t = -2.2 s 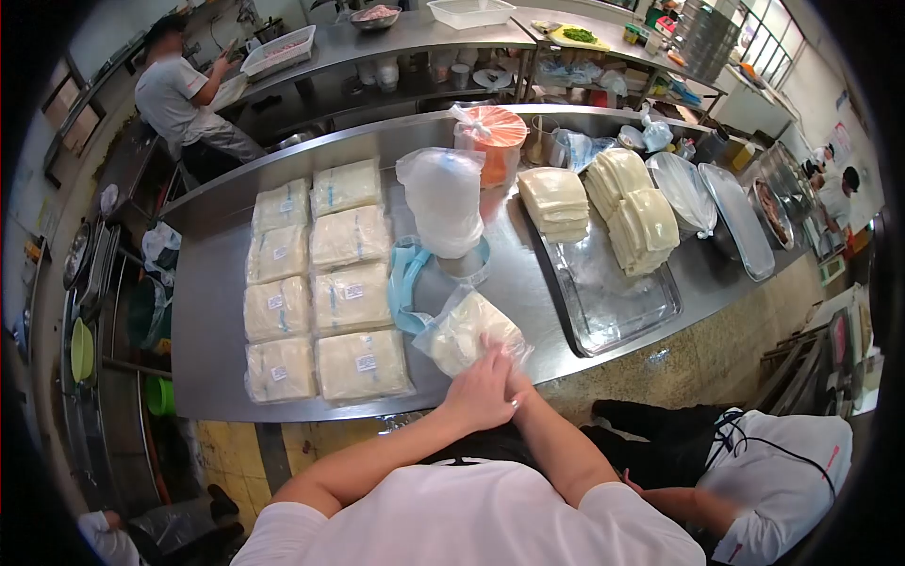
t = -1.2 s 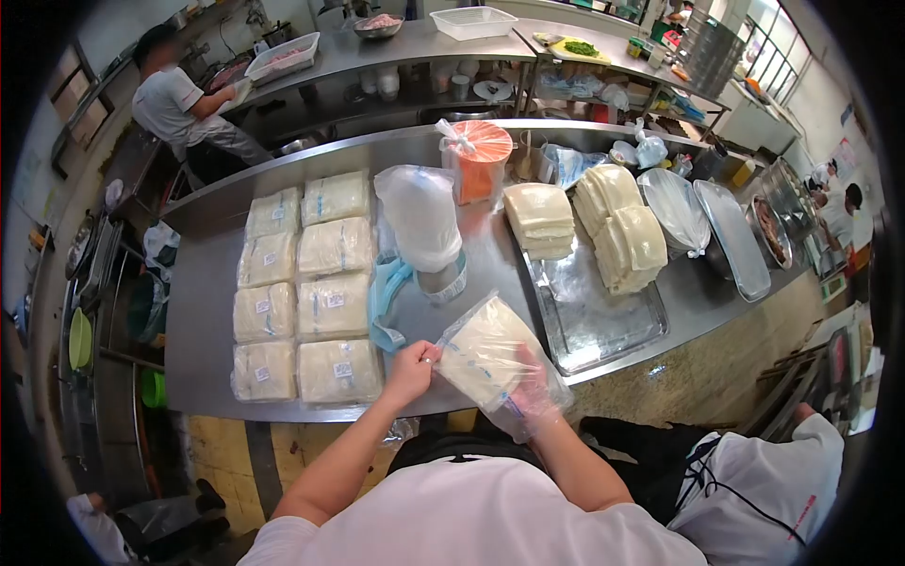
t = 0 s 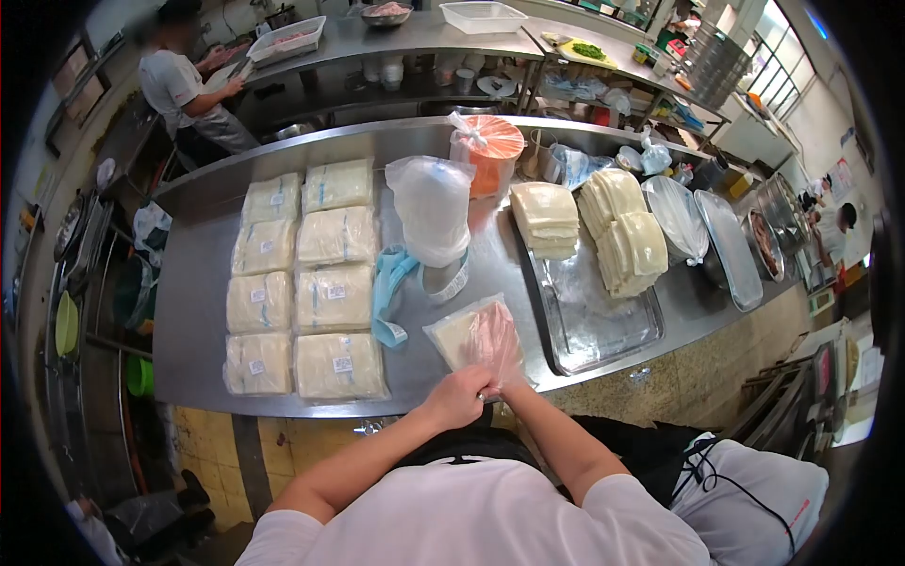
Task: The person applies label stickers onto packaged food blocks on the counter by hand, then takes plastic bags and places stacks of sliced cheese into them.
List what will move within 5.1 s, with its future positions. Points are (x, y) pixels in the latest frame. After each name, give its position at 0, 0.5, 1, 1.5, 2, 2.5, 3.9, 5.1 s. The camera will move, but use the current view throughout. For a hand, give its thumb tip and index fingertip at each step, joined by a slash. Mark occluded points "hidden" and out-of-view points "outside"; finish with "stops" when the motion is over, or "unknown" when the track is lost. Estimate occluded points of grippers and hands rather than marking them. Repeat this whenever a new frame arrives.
bagged stack of cheese slices: (472, 340) (482, 341) (493, 345) (481, 348) (480, 337) (452, 320) (254, 192) (270, 196)
left hand: (492, 390)/(490, 386) (490, 352)/(491, 332) (493, 359)/(482, 324) (480, 400)/(481, 415) (516, 391)/(506, 353) (451, 341)/(448, 331) (227, 199)/(233, 192) (342, 288)/(342, 276)
right hand: (465, 343)/(486, 312) (479, 384)/(493, 351) (546, 400)/(550, 391) (525, 381)/(533, 382) (516, 348)/(527, 327) (450, 326)/(451, 321) (267, 186)/(271, 185) (421, 166)/(429, 159)

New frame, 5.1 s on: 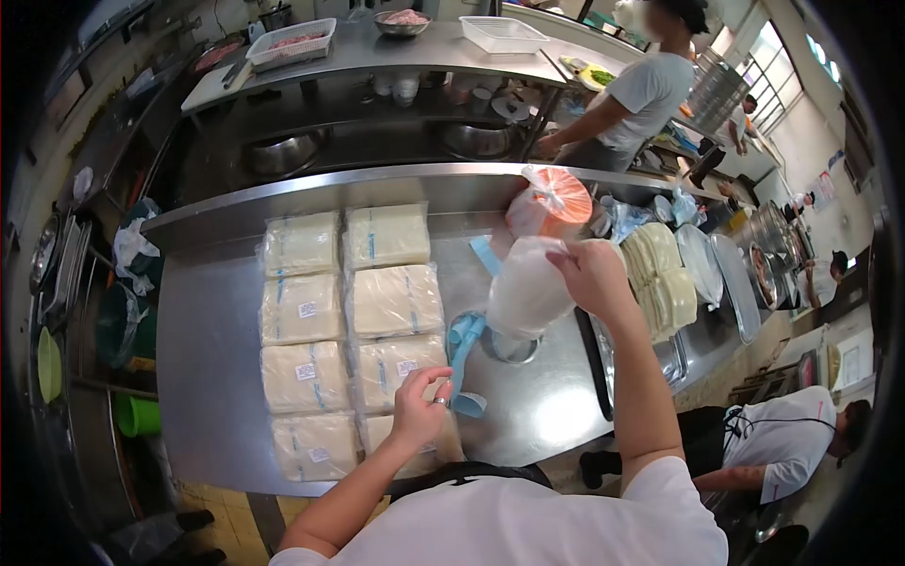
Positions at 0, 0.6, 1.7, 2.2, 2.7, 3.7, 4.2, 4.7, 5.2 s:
clear plastic bag: (534, 280) (583, 371) (600, 419) (572, 386) (568, 411) (552, 431) (601, 407) (581, 401) (567, 403)
stack of cheese slices: (603, 266) (603, 266) (602, 260) (661, 289) (599, 428) (569, 441) (597, 402) (568, 393) (553, 398)
left hand: (449, 385)/(448, 371) (560, 389)/(559, 374) (594, 414)/(583, 415) (563, 378)/(550, 383) (597, 425)/(597, 411) (603, 424)/(610, 411) (605, 447)/(594, 450) (598, 448)/(592, 450) (588, 460)/(581, 461)
right hand: (556, 262)/(559, 251) (661, 335)/(648, 339) (614, 262)/(602, 248) (686, 293)/(667, 279) (618, 437)/(596, 416) (567, 460)/(563, 439) (603, 413)/(599, 397) (578, 398)/(573, 394) (563, 398)/(553, 399)

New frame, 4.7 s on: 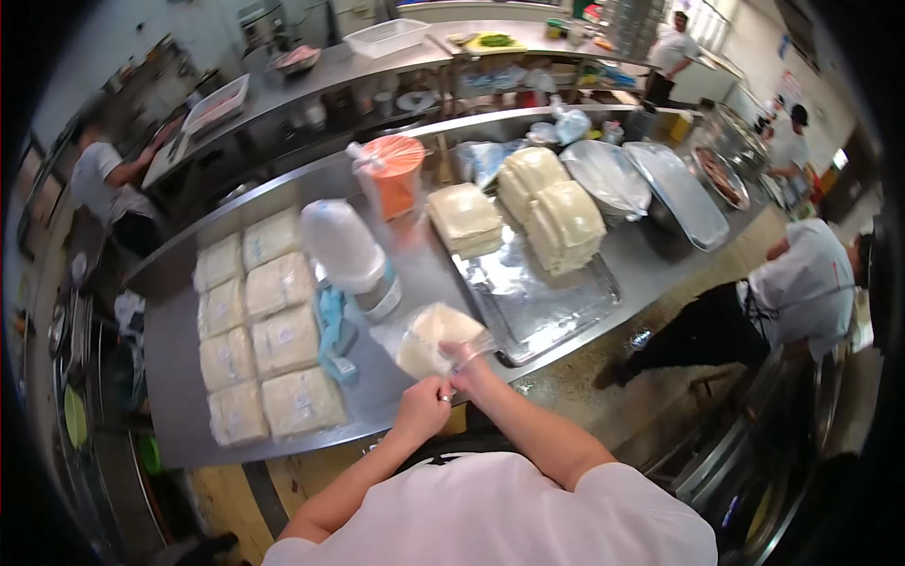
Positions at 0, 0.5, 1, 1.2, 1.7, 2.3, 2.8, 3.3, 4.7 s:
clear plastic bag: (431, 341) (421, 347) (418, 355) (421, 356) (428, 368) (429, 399) (422, 394) (409, 378) (405, 367)
stack of cheese slices: (437, 340) (425, 348) (419, 350) (421, 352) (425, 361) (416, 399) (414, 393) (408, 377) (402, 358)
left hand: (448, 390)/(443, 393) (446, 406)/(443, 408) (457, 408)/(450, 416) (460, 419)/(453, 426) (404, 376)/(399, 378) (398, 355)/(401, 351) (390, 344)/(376, 339) (464, 390)/(461, 386) (388, 413)/(379, 404)
right hand: (444, 343)/(439, 339) (430, 345)/(421, 348) (429, 345)/(419, 348) (434, 355)/(422, 356) (425, 373)/(421, 370) (427, 406)/(421, 387) (425, 400)/(422, 377) (430, 375)/(421, 370) (415, 408)/(410, 376)

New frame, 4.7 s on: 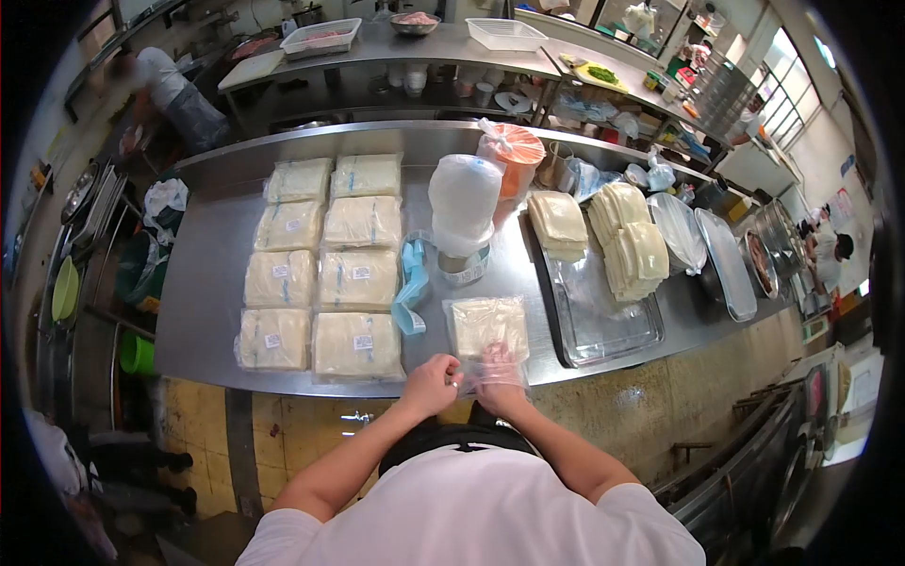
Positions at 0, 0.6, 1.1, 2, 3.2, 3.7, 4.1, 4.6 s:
clear plastic bag: (486, 338) (504, 318) (487, 359) (483, 343) (291, 224) stops
stack of cheese slices: (486, 328) (501, 316) (488, 348) (482, 341) (291, 224) stops
clear plastic bag: hidden hidden hidden hidden hidden hidden (401, 152) (463, 133)
left hand: (462, 378)/(453, 366) (465, 317)/(469, 304) (460, 406)/(463, 394) (508, 383)/(499, 339) (257, 220)/(257, 221) (262, 220)/(255, 209) (311, 239)/(303, 223) (389, 242)/(382, 221)
right hand: (476, 381)/(483, 349) (552, 319)/(544, 303) (525, 397)/(518, 390) (504, 340)/(505, 336) (298, 204)/(308, 206) (307, 217)/(315, 208) (404, 130)/(416, 109) (498, 101)/(497, 112)

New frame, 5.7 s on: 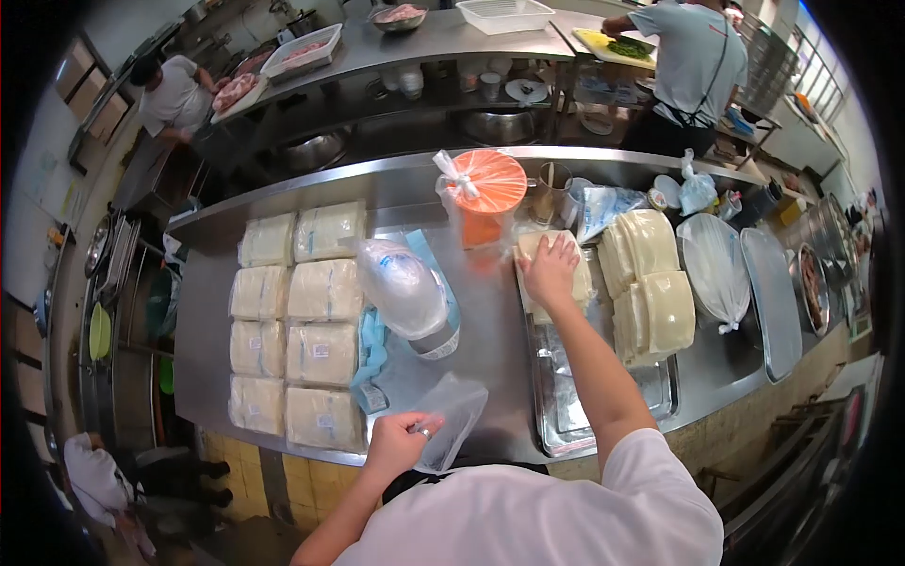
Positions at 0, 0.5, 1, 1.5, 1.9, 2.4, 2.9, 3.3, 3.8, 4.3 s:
clear plastic bag: (448, 417) (455, 412) (431, 419) (446, 407) (449, 425) (464, 456) (509, 464) (523, 458) (502, 474) (525, 466)
stack of cheese slices: (553, 266) (553, 265) (604, 257) (570, 401) (463, 487) (488, 474) (519, 452) (537, 446) (526, 460) (524, 452)
left hand: (440, 420)/(433, 420) (447, 421)/(441, 416) (424, 427)/(419, 424) (436, 397)/(433, 395) (432, 426)/(441, 405) (427, 472)/(437, 453) (479, 480)/(475, 469) (507, 502)/(506, 497) (546, 474)/(558, 465) (496, 503)/(487, 500)
right hand: (524, 260)/(550, 236) (525, 254)/(533, 234) (616, 263)/(610, 249) (584, 432)/(577, 392) (457, 517)/(458, 479) (486, 504)/(486, 471) (525, 471)/(533, 449) (541, 471)/(554, 447) (506, 491)/(515, 469) (530, 475)/(530, 446)

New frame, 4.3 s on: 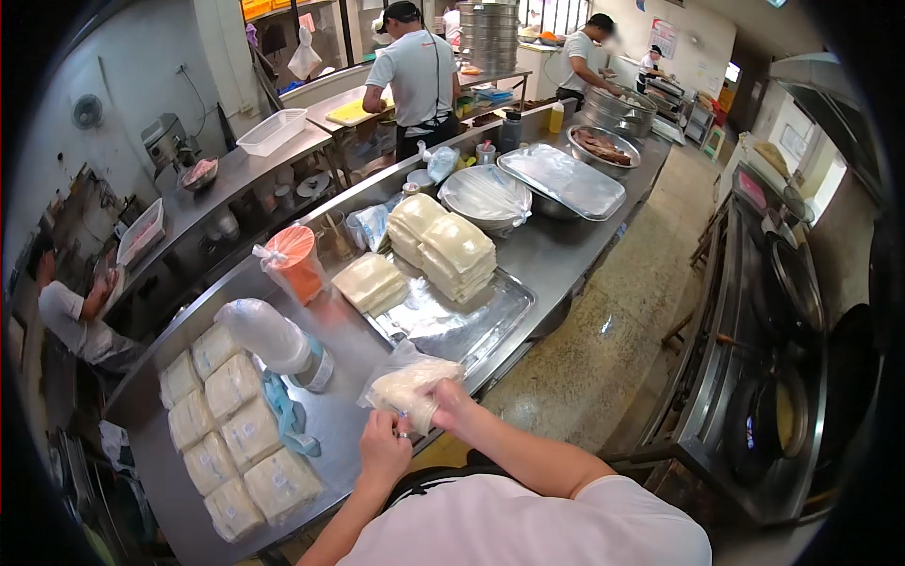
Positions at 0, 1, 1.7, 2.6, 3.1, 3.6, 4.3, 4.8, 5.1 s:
clear plastic bag: (403, 382) (363, 411) (358, 425) (367, 415) (365, 421) (346, 426) (316, 391) (352, 410) (354, 408)
stack of cheese slices: (413, 388) (370, 411) (359, 422) (372, 408) (354, 419) (341, 418) (311, 383) (352, 408) (353, 405)
left hand: (405, 421)/(397, 424) (405, 456)/(400, 459) (396, 412)/(396, 406) (387, 460)/(380, 457) (322, 447)/(333, 452) (353, 468)/(341, 460) (292, 426)/(292, 409) (384, 441)/(368, 420) (395, 433)/(368, 405)
right hand: (416, 389)/(403, 373) (377, 411)/(373, 411) (385, 426)/(385, 422) (380, 407)/(374, 402) (370, 384)/(344, 392) (379, 464)/(364, 439) (368, 375)/(356, 366) (390, 400)/(383, 388) (376, 399)/(386, 394)

